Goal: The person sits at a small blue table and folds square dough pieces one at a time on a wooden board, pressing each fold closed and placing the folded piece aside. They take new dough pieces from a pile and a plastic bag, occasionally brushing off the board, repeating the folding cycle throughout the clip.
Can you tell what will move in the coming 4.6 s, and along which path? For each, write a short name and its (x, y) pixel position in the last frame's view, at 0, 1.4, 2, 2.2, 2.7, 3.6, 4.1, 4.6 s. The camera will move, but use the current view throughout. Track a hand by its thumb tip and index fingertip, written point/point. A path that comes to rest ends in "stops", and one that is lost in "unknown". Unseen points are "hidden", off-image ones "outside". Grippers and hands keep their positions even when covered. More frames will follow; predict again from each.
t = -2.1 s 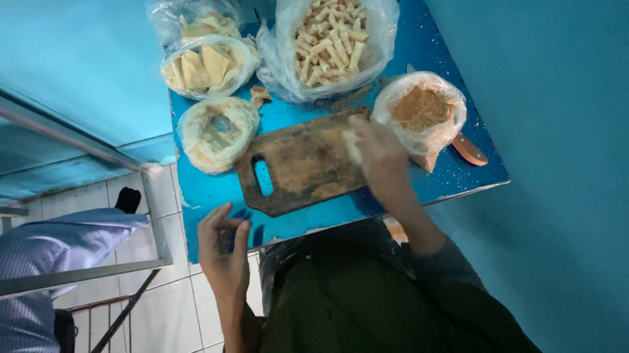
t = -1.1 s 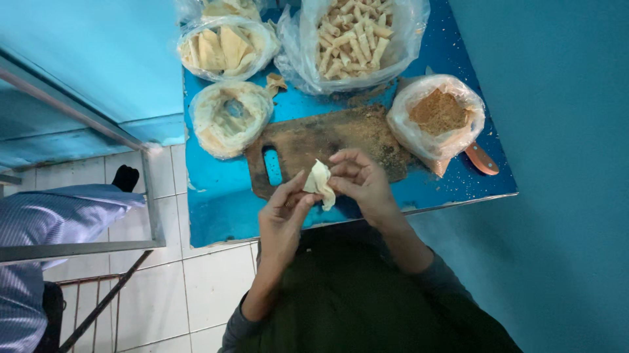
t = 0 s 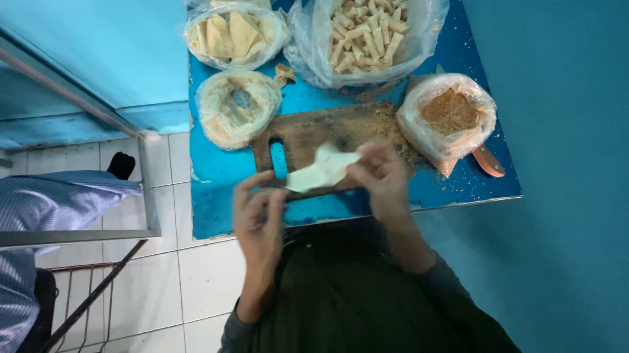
thin pale dough wrapper: (334, 164) (359, 132) (313, 143) stops
thin pale dough wrapper: (309, 177) (258, 201) (320, 219) (321, 206) (317, 158) stops
left hand: (279, 194)/(282, 194) (260, 205)/(261, 193) (322, 231)/(314, 226) (316, 224)/(307, 219) (304, 171)/(296, 171) (311, 172)/(299, 176) (311, 166)/(300, 162) (314, 176)/(317, 163)
right hand: (350, 171)/(361, 153) (359, 145)/(359, 138) (334, 203)/(317, 180) (330, 206)/(325, 177) (325, 170)/(331, 138) (326, 170)/(323, 145) (329, 167)/(328, 146) (337, 136)/(312, 114)

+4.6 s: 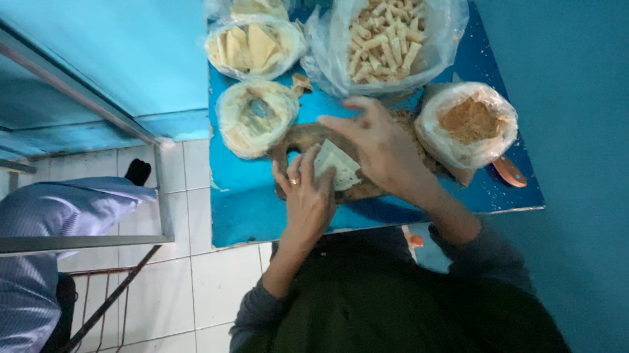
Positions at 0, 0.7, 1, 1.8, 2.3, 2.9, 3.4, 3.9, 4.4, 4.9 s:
left hand: (328, 184)/(331, 170) (325, 176)/(330, 161) (323, 173)/(327, 158) (319, 174)/(321, 162) (313, 183)/(315, 172) (307, 179)/(313, 167) (282, 171)/(287, 157) (294, 176)/(285, 169) (305, 179)/(295, 175) (306, 179)/(300, 180)
right hand: (352, 144)/(328, 122) (268, 121)/(270, 121) (260, 110)/(263, 105) (350, 155)/(327, 143) (346, 143)/(323, 127) (454, 101)/(455, 62) (433, 129)/(428, 112) (434, 112)/(460, 103) (321, 185)/(318, 169) (343, 180)/(348, 164)

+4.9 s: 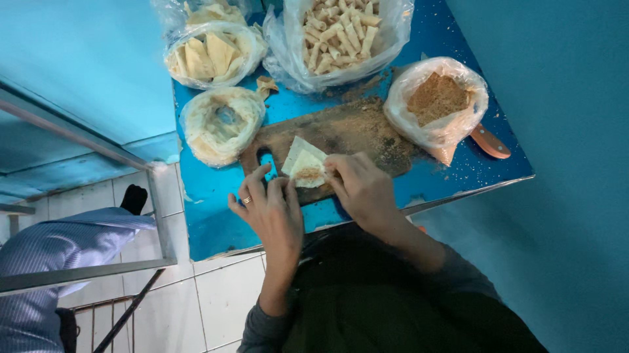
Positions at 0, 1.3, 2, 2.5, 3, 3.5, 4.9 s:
thin pale dough wrapper: (307, 166) (304, 161) (302, 160) (305, 162) (304, 160) (303, 164) (302, 128)
left hand: (292, 183)/(286, 184) (292, 180)/(290, 171) (292, 171)/(290, 165) (298, 164)/(294, 156) (298, 173)/(297, 166) (299, 170)/(296, 163) (291, 168)/(270, 150)
right hand: (328, 178)/(330, 161) (320, 187)/(313, 164) (314, 166)/(312, 159) (315, 161)/(313, 152) (309, 163)/(312, 150) (310, 162)/(314, 151) (311, 128)/(304, 86)

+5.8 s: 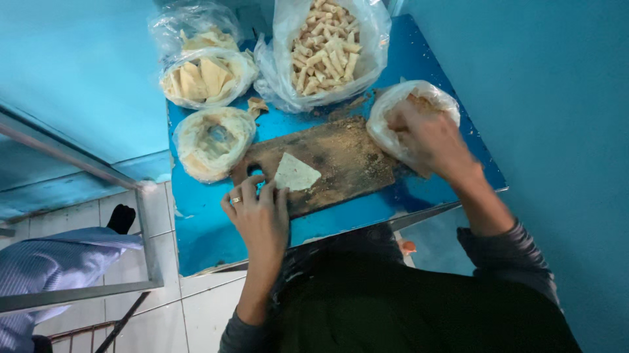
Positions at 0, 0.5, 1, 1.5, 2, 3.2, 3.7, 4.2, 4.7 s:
thin pale dough wrapper: (295, 174) (295, 174) (295, 174) (300, 172) (298, 171) (293, 165) stops
left hand: (285, 190)/(273, 184) (280, 187)/(273, 188) (282, 187)/(274, 185) (290, 181)/(286, 179) (292, 179)/(288, 171) (285, 181)/(284, 168) (288, 170)/(284, 164) (288, 174)/(284, 165) (283, 170)/(281, 162)
right hand: (401, 133)/(399, 116) (392, 118)/(405, 106) (309, 183)/(299, 167) (315, 175)/(313, 152) (310, 176)/(309, 156) (305, 183)/(303, 175) (298, 169)/(298, 161) (300, 170)/(296, 153) (297, 160)/(299, 145)

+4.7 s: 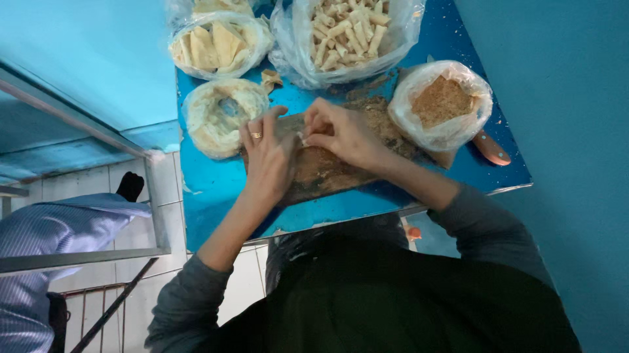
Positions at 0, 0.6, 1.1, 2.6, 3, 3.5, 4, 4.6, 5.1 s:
bunch of pale dough wrappers: hidden hidden hidden hidden hidden hidden hidden (194, 44) (324, 139)
left hand: (293, 148)/(292, 140) (257, 149)/(234, 120) (223, 200)/(198, 189) (263, 178)/(251, 165) (266, 185)/(251, 175) (216, 119)/(206, 103) (227, 38)/(216, 36) (183, 20)/(185, 28) (313, 153)/(303, 146)
right hand: (309, 139)/(312, 123) (298, 121)/(297, 107) (300, 141)/(286, 118) (477, 90)/(487, 64) (460, 150)/(477, 133) (419, 155)/(429, 148) (418, 160)/(424, 156) (414, 160)/(415, 159) (346, 196)/(360, 160)

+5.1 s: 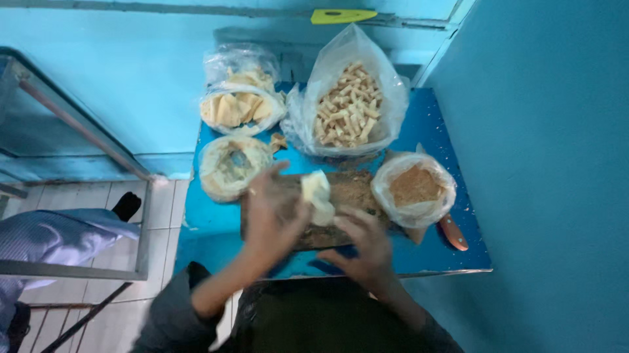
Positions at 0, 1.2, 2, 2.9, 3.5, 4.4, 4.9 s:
bunch of pale dough wrappers: (316, 196) (348, 174) (388, 213) (242, 245) (324, 183) (381, 244) (295, 208)
left hand: (305, 207)/(296, 199) (256, 231)/(242, 229) (261, 204)/(238, 206) (205, 251)/(199, 242) (194, 263)/(188, 255) (213, 259)/(210, 250) (230, 260)/(225, 249)
right hand: (328, 252)/(345, 221) (337, 192)/(345, 178) (399, 229)/(399, 218) (260, 247)/(251, 228) (332, 188)/(327, 165) (393, 255)/(394, 231) (314, 213)/(312, 192)

